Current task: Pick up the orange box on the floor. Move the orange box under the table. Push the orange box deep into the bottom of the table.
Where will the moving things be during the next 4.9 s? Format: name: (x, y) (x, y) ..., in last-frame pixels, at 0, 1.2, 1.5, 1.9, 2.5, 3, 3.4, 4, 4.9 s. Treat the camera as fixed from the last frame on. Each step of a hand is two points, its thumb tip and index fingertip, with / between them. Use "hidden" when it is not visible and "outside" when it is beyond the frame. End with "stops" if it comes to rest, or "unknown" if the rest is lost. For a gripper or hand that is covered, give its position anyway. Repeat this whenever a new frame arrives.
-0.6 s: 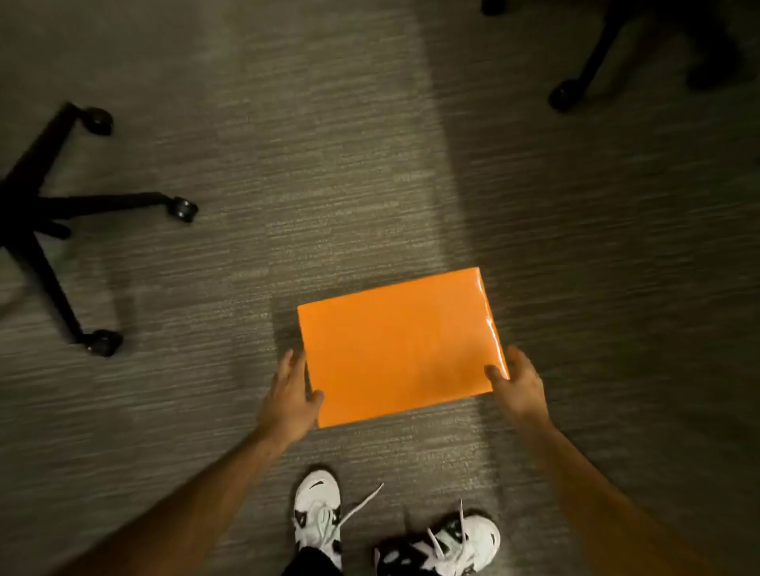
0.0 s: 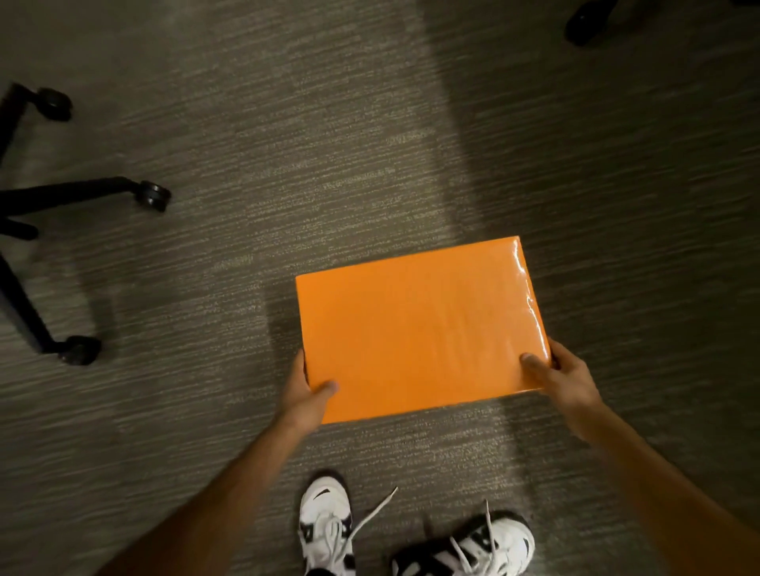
orange box: (422, 330) outside outside outside outside outside outside outside outside
left hand: (335, 383)/(311, 349) outside outside outside outside outside outside outside outside
right hand: (525, 355)/(529, 341) outside outside outside outside outside outside outside outside

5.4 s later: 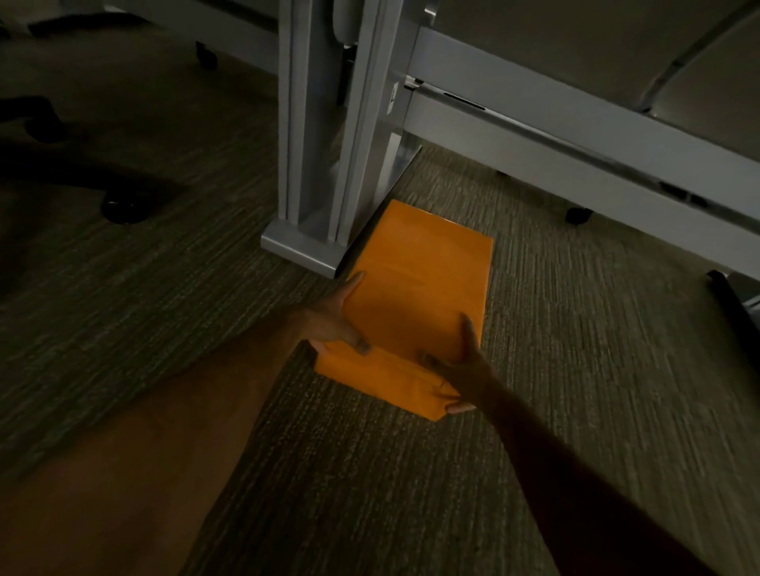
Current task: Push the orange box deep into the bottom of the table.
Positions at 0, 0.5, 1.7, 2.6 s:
orange box: (411, 300) (410, 299) (388, 283) (391, 276)

